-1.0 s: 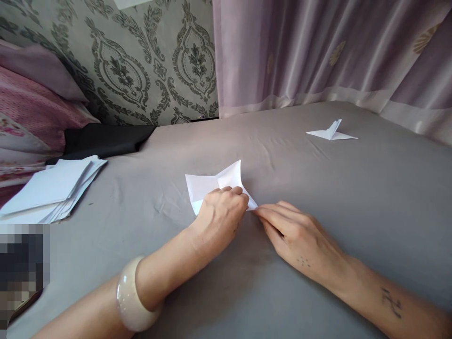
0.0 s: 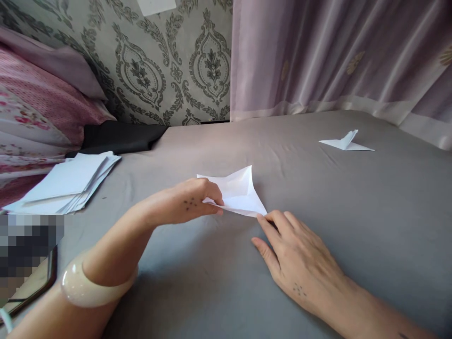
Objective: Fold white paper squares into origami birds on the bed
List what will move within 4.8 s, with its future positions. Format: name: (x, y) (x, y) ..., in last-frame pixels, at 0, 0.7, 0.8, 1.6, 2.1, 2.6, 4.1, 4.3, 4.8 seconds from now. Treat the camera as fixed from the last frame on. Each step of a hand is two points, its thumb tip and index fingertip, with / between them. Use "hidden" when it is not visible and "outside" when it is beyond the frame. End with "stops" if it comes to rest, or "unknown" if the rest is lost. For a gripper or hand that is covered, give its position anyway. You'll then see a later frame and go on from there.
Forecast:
partly folded white paper square: (233, 193) (235, 194) (235, 195) (231, 194) (233, 195) (233, 195) (251, 202) (250, 200) (242, 194)
left hand: (219, 209)/(221, 212) (228, 201)/(217, 209) (226, 202)/(214, 209) (220, 203)/(215, 206) (219, 205)/(212, 206) (218, 205)/(215, 208) (213, 216)/(231, 217) (214, 232)/(228, 224) (224, 238)/(225, 224)
right hand: (258, 238)/(258, 221) (255, 239)/(256, 223) (255, 239)/(255, 222) (238, 232)/(246, 220) (242, 232)/(243, 211) (240, 232)/(236, 211) (264, 238)/(263, 234) (262, 234)/(261, 232) (259, 224)/(246, 220)

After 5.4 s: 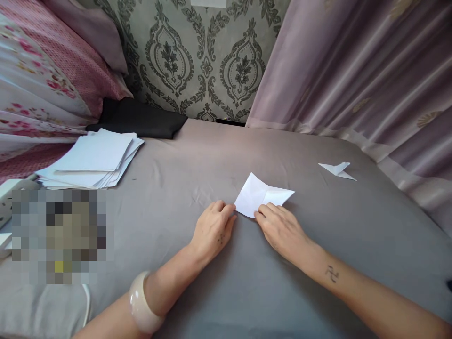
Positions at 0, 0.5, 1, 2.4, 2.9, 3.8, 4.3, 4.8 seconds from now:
left hand: (233, 216)/(235, 213) (234, 213)/(234, 212) (231, 207)/(233, 210) (258, 231)/(251, 218) (258, 231)/(255, 214) (259, 233)/(254, 218) (260, 232)/(258, 213) (259, 230)/(254, 219)
right hand: (264, 218)/(259, 223) (258, 208)/(265, 220) (254, 207)/(265, 214) (258, 202)/(264, 209) (287, 217)/(285, 224) (263, 201)/(267, 213) (271, 203)/(278, 220) (258, 203)/(263, 216)

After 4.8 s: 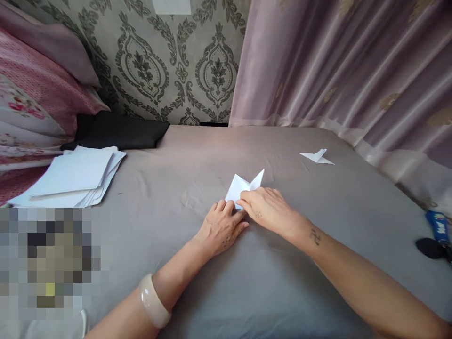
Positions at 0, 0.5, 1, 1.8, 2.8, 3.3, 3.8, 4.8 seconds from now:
partly folded white paper square: (244, 188) (244, 190) (243, 190) (241, 190) (240, 191) (239, 190) (237, 191) (235, 192)
left hand: (248, 224)/(243, 214) (247, 223)/(245, 208) (246, 222)/(244, 208) (239, 214)/(242, 210) (232, 204)/(228, 199) (230, 206)/(227, 197) (228, 206)/(226, 199) (223, 207)/(223, 198)
right hand: (243, 198)/(250, 210) (255, 196)/(256, 196) (260, 209)/(249, 203) (261, 220)/(247, 206) (264, 217)/(249, 208) (259, 221)/(244, 207) (256, 222)/(242, 206) (244, 223)/(233, 211)

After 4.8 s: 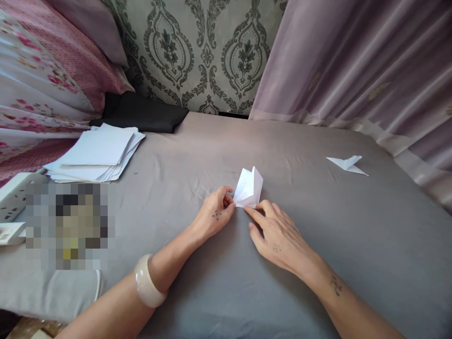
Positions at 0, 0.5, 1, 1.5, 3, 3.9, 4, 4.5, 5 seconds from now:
partly folded white paper square: (249, 189) (245, 189) (247, 189) (258, 190) (252, 200) (253, 194) stops
left hand: (233, 203)/(234, 193) (224, 193)/(225, 189) (225, 196)/(227, 193) (231, 201)/(240, 202) (261, 226)/(261, 223) (261, 217)/(262, 215) (263, 219)/(262, 217) (270, 216)/(264, 219) (269, 213)/(265, 216)
right hand: (254, 224)/(244, 209) (242, 222)/(238, 209) (250, 224)/(244, 210) (271, 222)/(267, 215) (278, 227)/(260, 216) (281, 217)/(268, 208) (283, 217)/(270, 211) (285, 225)/(279, 226) (283, 220)/(280, 225)

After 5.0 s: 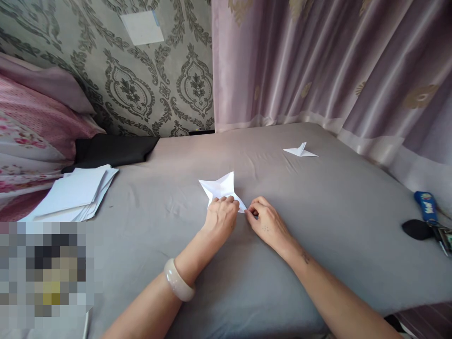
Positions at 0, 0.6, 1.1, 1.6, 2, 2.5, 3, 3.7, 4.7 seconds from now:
partly folded white paper square: (222, 193) (222, 193) (222, 191) (222, 191) (222, 191) (223, 192) (222, 194) (213, 194) (212, 191)
left hand: (235, 208)/(235, 212) (235, 207)/(234, 214) (231, 206)/(228, 213) (230, 203)/(225, 209) (226, 205)/(224, 204) (218, 204)/(223, 201) (211, 207)/(215, 208) (197, 226)/(200, 222) (202, 221)/(206, 225)
right hand: (249, 211)/(248, 216) (256, 208)/(251, 207) (242, 222)/(239, 218) (234, 225)/(233, 210) (233, 226)/(232, 211) (225, 223)/(225, 208) (235, 214)/(233, 211) (211, 214)/(218, 219) (209, 211)/(213, 212)

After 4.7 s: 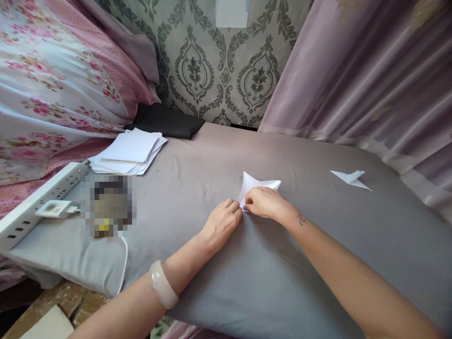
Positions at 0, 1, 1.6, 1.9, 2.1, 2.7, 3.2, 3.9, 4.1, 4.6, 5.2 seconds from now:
partly folded white paper square: (254, 189) (255, 192) (248, 194) (247, 193) (244, 195) (243, 192) (237, 190) (236, 189) (236, 189) (239, 187) (236, 189)
left hand: (238, 215)/(239, 220) (256, 227)/(252, 208) (250, 227)/(245, 220) (241, 218)/(236, 209) (240, 213)/(237, 210) (235, 205)/(234, 208) (234, 206)/(231, 209) (231, 206)/(231, 210) stops
right hand: (246, 207)/(249, 210) (272, 209)/(268, 208) (263, 218)/(253, 208) (258, 224)/(252, 209) (257, 224)/(251, 209) (263, 221)/(253, 210) (259, 226)/(245, 220) (262, 218)/(251, 209) (261, 219)/(251, 204) (259, 229)/(247, 203) (256, 227)/(242, 221)

